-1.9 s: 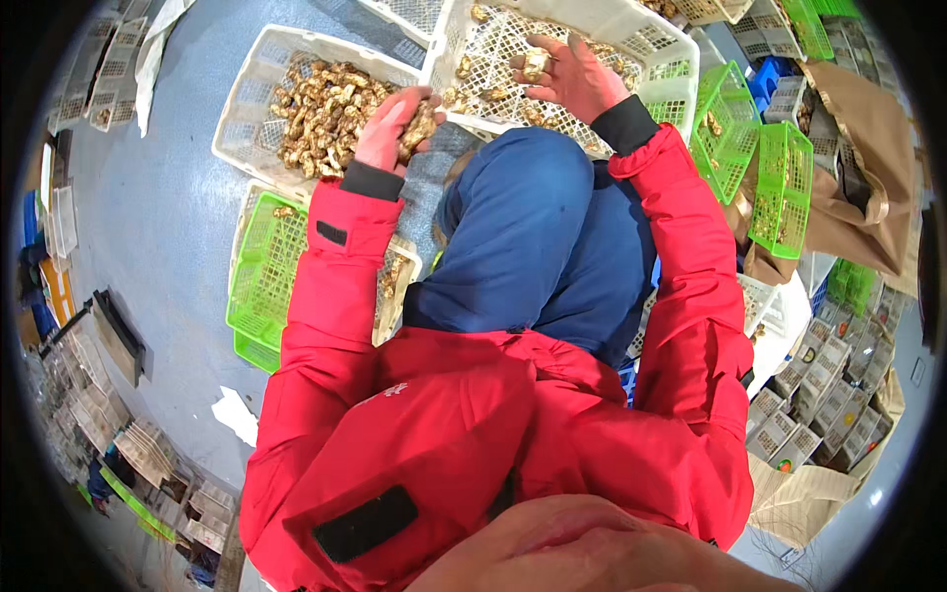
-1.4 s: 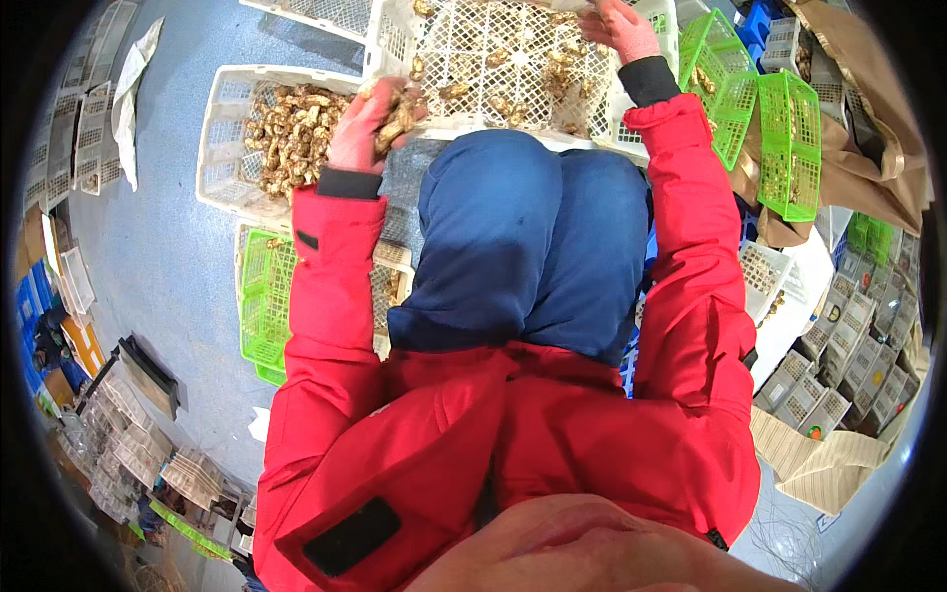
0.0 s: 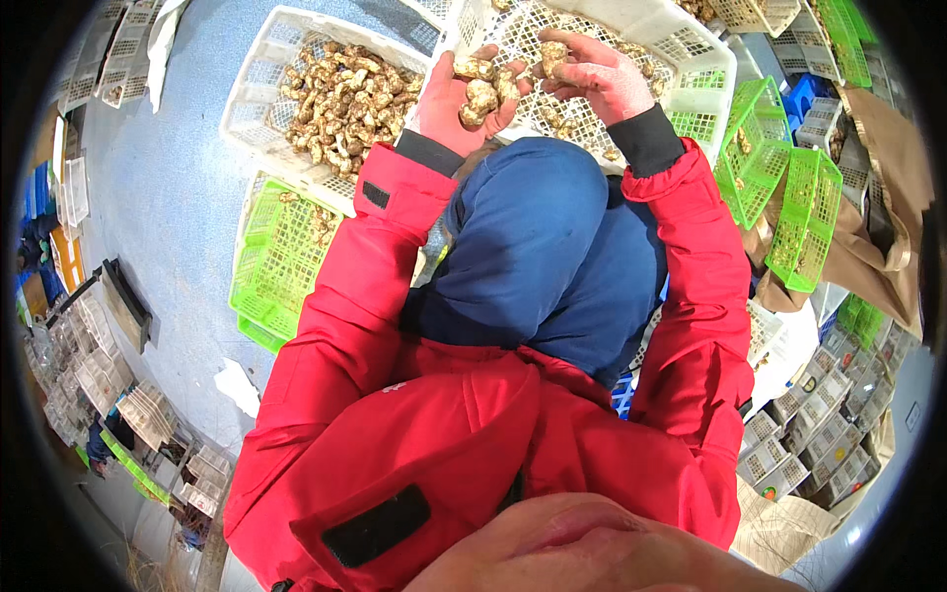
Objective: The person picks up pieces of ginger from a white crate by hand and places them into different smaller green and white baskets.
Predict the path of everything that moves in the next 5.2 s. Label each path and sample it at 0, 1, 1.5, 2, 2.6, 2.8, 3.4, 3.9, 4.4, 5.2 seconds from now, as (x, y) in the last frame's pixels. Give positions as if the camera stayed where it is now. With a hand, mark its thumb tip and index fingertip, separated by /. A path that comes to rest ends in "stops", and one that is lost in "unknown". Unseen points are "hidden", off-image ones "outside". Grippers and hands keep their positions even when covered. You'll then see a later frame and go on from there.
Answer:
handful of ginger pieces: (484, 89) (470, 84) (480, 77) (494, 78) (493, 75) (488, 78) (495, 74) (497, 75) (501, 77) (522, 63)
round-headed ginger piece: hidden (608, 90) (611, 75) (559, 50) (517, 63) (512, 67) (520, 56) (529, 54) (524, 72) hidden
left hand: (454, 56)/(495, 48) (449, 55)/(473, 53) (461, 50)/(483, 49) (466, 46)/(504, 42) (458, 47)/(507, 37) (451, 50)/(495, 39) (458, 46)/(503, 34) (460, 48)/(506, 36) (468, 48)/(517, 40) (489, 41)/(526, 29)
right hand: (562, 67)/(542, 39) (625, 92)/(624, 87) (630, 78)/(611, 55) (558, 63)/(553, 34) (525, 77)/(520, 47) (512, 91)/(504, 47) (543, 59)/(537, 38) (543, 61)/(535, 39) (531, 87)/(522, 60) (553, 66)/(545, 42)

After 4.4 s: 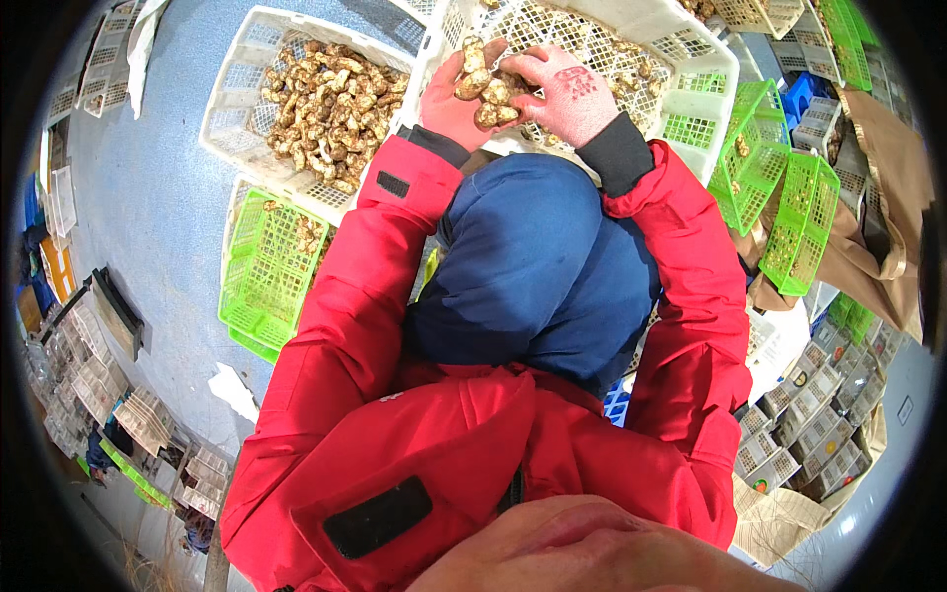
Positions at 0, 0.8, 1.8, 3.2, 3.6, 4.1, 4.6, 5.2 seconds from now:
handful of ginger pieces: (487, 84) (510, 69) (473, 67) (464, 76) (476, 63) (485, 65) (491, 68) (478, 72)
small tan ginger piece: hidden hidden (540, 60) (496, 70) hidden hidden hidden hidden
oblong ginger piece: hidden hidden hidden hidden (625, 72) (609, 61) (589, 55) (576, 50)
left hand: (451, 54)/(504, 44) (474, 45)/(514, 32) (432, 48)/(465, 32) (431, 53)/(464, 38) (452, 41)/(479, 31) (462, 45)/(487, 26) (465, 41)/(492, 30) (445, 49)/(472, 31)
right hand: (519, 95)/(510, 65) (543, 74)/(535, 47) (556, 53)/(548, 35) (512, 89)/(502, 55) (633, 59)/(635, 52) (630, 62)/(609, 44) (592, 59)/(578, 36) (613, 41)/(558, 17)

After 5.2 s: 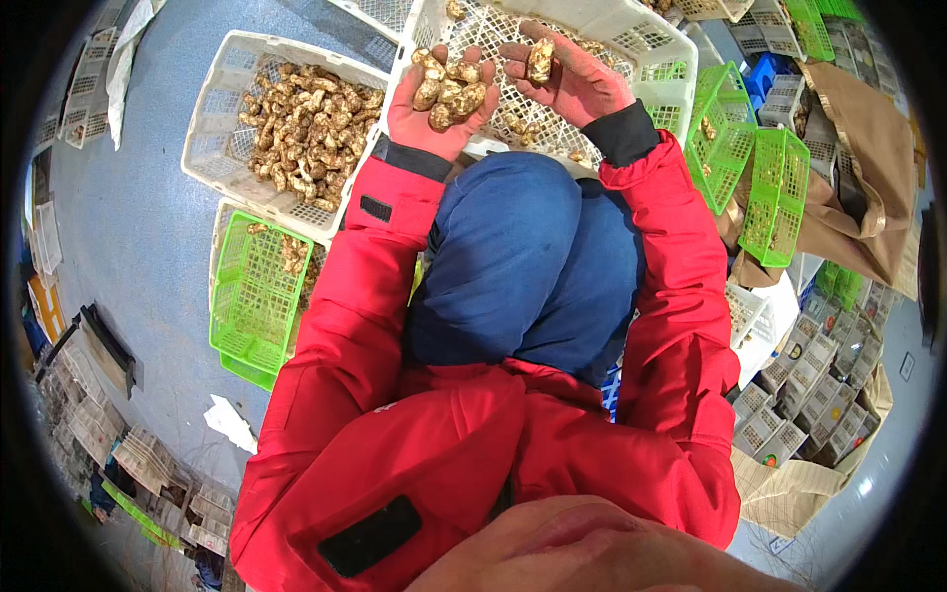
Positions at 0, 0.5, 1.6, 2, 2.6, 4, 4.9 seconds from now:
handful of ginger pieces: (448, 87) (450, 88) (457, 92) (466, 96) (454, 94) (272, 182) (230, 283)
oblong ginger piece: (540, 59) (541, 58) (523, 60) (503, 70) (562, 41) (591, 61) hidden
left hand: (416, 68)/(441, 49) (418, 69)/(442, 53) (427, 69)/(451, 59) (438, 74)/(463, 61) (424, 74)/(451, 62) (228, 171)/(256, 141) (203, 295)/(206, 274)
right hand: (575, 47)/(521, 29) (569, 44)/(529, 34) (546, 58)/(530, 42) (518, 82)/(507, 53) (584, 33)/(544, 23) (594, 42)/(576, 26) (386, 172)/(371, 136)

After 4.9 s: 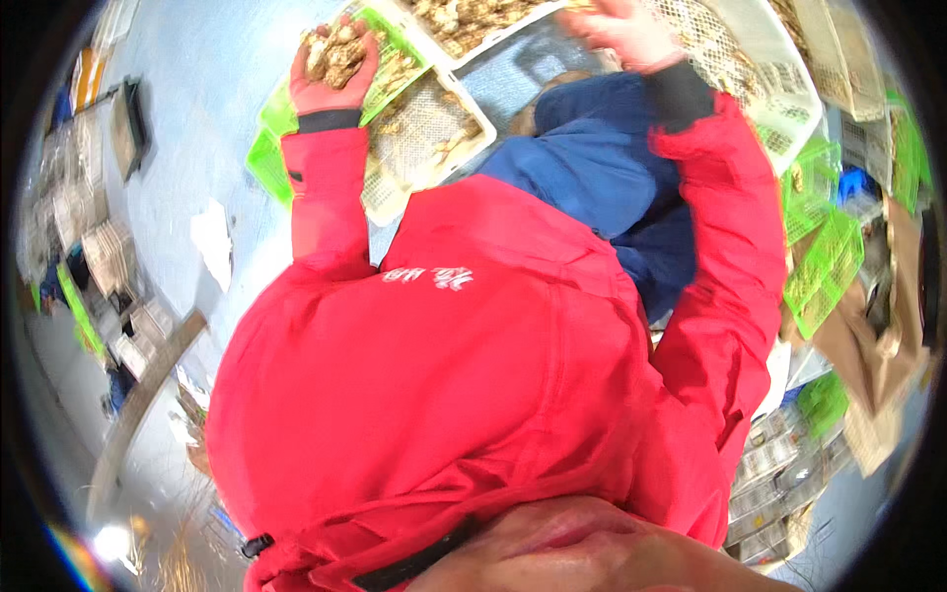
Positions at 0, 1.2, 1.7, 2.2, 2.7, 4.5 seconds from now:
handful of ginger pieces: (334, 52) (601, 1) (609, 6) (608, 1) outside outside
knobby ginger piece: hidden (717, 56) (697, 17) outside hidden hidden
slender ginger piece: hidden hidden hidden hidden (697, 112) (664, 18)
left hand: (299, 50)/(316, 33) outside outside outside outside outside
right hand: (569, 19)/outside (733, 65)/(719, 47) (707, 19)/(695, 1) outside (701, 101)/(715, 108) (668, 28)/(667, 13)

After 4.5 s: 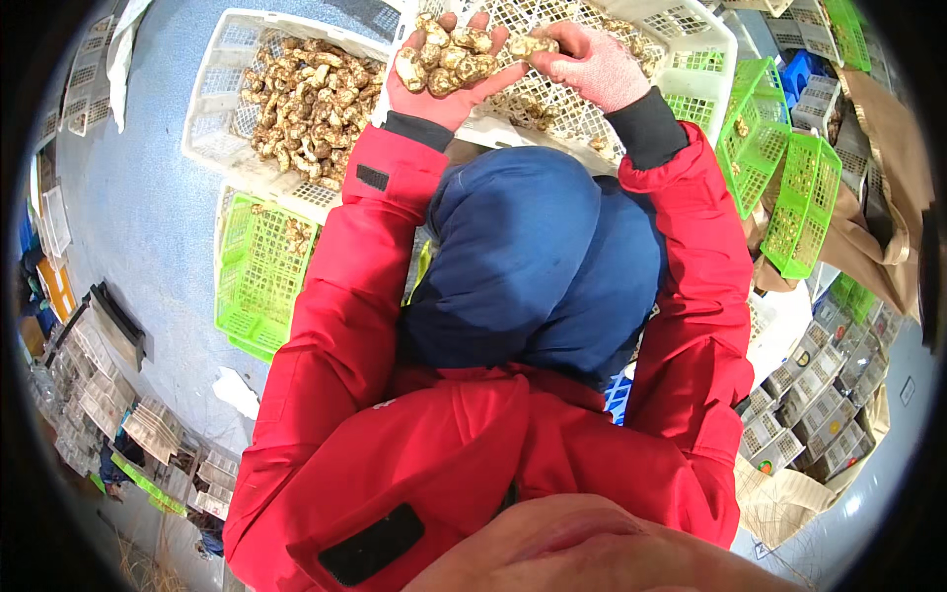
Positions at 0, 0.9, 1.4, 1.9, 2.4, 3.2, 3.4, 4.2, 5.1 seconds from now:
handful of ginger pieces: (448, 58) (453, 58) (448, 58) (442, 68) (413, 73) (361, 86) (372, 80) (366, 79) (378, 83)
slender ginger piece: (531, 46) (506, 64) (499, 59) hidden hidden hidden hidden hidden hidden
thick ginger piece: hidden hidden hidden hidden hidden (482, 81) (482, 81) (463, 81) (423, 53)
left hand: (418, 33)/(451, 18) (423, 33)/(459, 19) (425, 33)/(451, 21) (423, 42)/(451, 30) (432, 77)/(461, 55) (339, 64)/(364, 44) (346, 56)/(374, 36) (340, 59)/(364, 36) (342, 65)/(374, 40)
right hand: (539, 60)/(534, 34) (508, 72)/(492, 44) (557, 39)/(526, 32) (556, 29)/(542, 17) (269, 200)/(250, 145) (531, 85)/(535, 74) (495, 84)/(485, 63) (466, 91)/(481, 79) (436, 66)/(418, 33)

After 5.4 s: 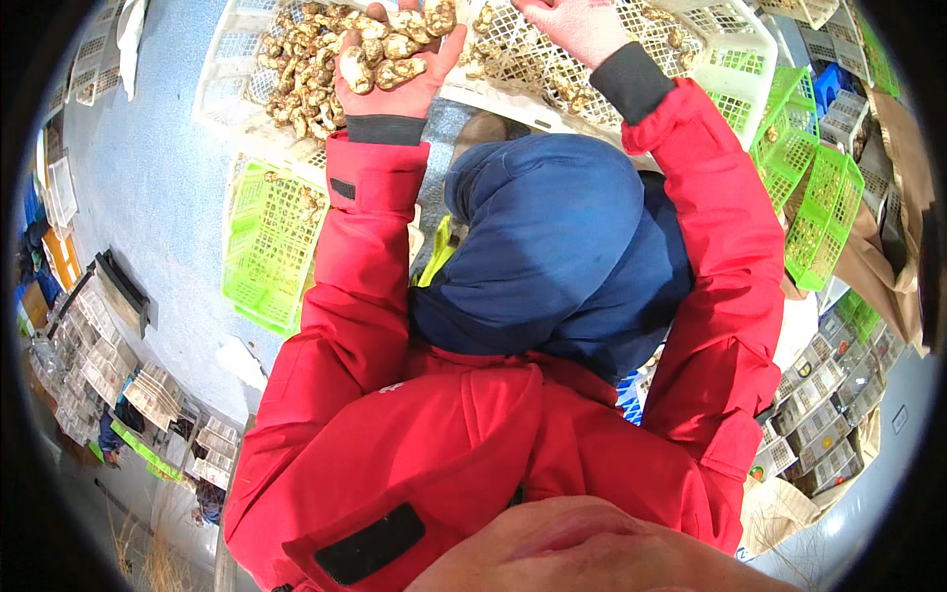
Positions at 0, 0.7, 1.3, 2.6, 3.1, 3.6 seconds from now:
handful of ginger pieces: (385, 50) (395, 54) (442, 42) (390, 48) (400, 56) (405, 49)
thick ginger piece: (440, 16) (445, 25) (503, 22) hidden hidden hidden
pale round ginger piece: (475, 65) (511, 35) (552, 4) hidden hidden hidden
left hand: (344, 36)/(372, 8) (360, 36)/(388, 11) (409, 16)/outside (363, 25)/(387, 2) (368, 36)/(394, 13) (372, 28)/(398, 6)
right hand: (512, 6)/outside (477, 65)/(470, 56) outside/(550, 2) (798, 136)/(792, 123) outside outside

